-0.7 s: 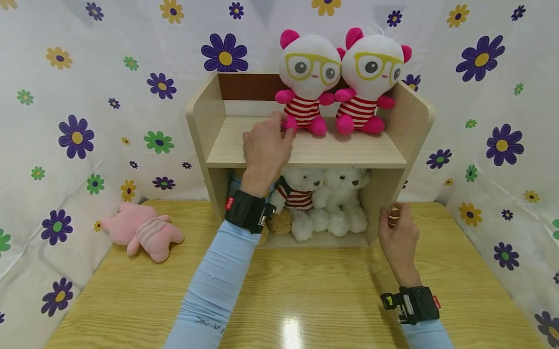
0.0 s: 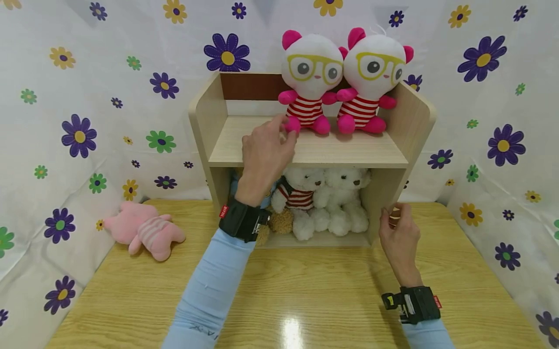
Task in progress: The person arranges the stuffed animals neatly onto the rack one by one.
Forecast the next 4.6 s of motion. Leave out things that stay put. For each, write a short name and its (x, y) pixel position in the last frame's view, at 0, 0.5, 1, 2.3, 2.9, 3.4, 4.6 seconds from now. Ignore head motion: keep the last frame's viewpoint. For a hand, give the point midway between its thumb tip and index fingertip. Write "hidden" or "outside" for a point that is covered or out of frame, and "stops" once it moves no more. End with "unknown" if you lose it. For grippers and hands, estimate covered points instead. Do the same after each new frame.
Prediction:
pink frog plush with striped belly: (143, 229) (143, 229) (143, 229) (143, 229) (143, 229) (139, 223) (186, 224)
left hand: (285, 131) (304, 151) (320, 196) (260, 251) (201, 232) (170, 224) (187, 239)

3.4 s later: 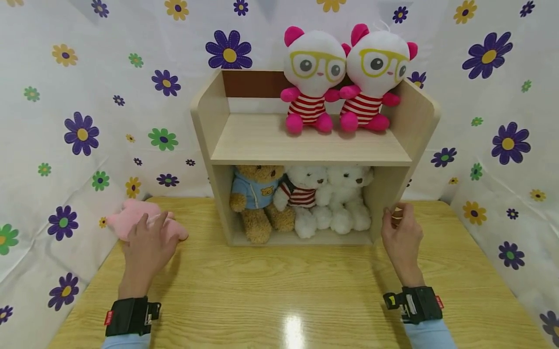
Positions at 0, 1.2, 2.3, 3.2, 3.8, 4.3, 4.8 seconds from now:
pink frog plush with striped belly: (141, 221) (188, 222) (200, 233) (197, 226) (192, 226) (189, 226) (183, 224)
left hand: (172, 222) (190, 237) (189, 228) (186, 226) (184, 237) (183, 240) (178, 235)

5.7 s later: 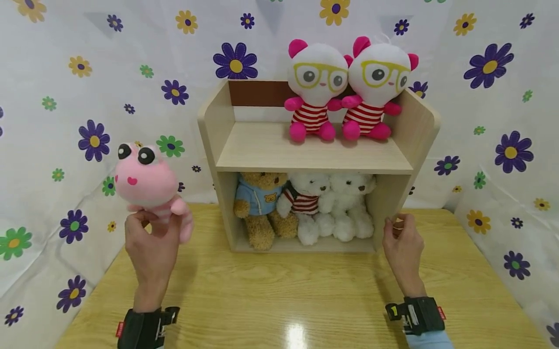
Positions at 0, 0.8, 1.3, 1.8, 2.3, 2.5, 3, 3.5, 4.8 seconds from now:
pink frog plush with striped belly: (151, 192) (201, 153) (234, 127) (248, 109) (247, 110) (248, 109) (250, 103) (252, 97) (254, 89)
left hand: (164, 210) (215, 192) (239, 164) (244, 149) (250, 161) (254, 162) (259, 153) (261, 145) (267, 138)

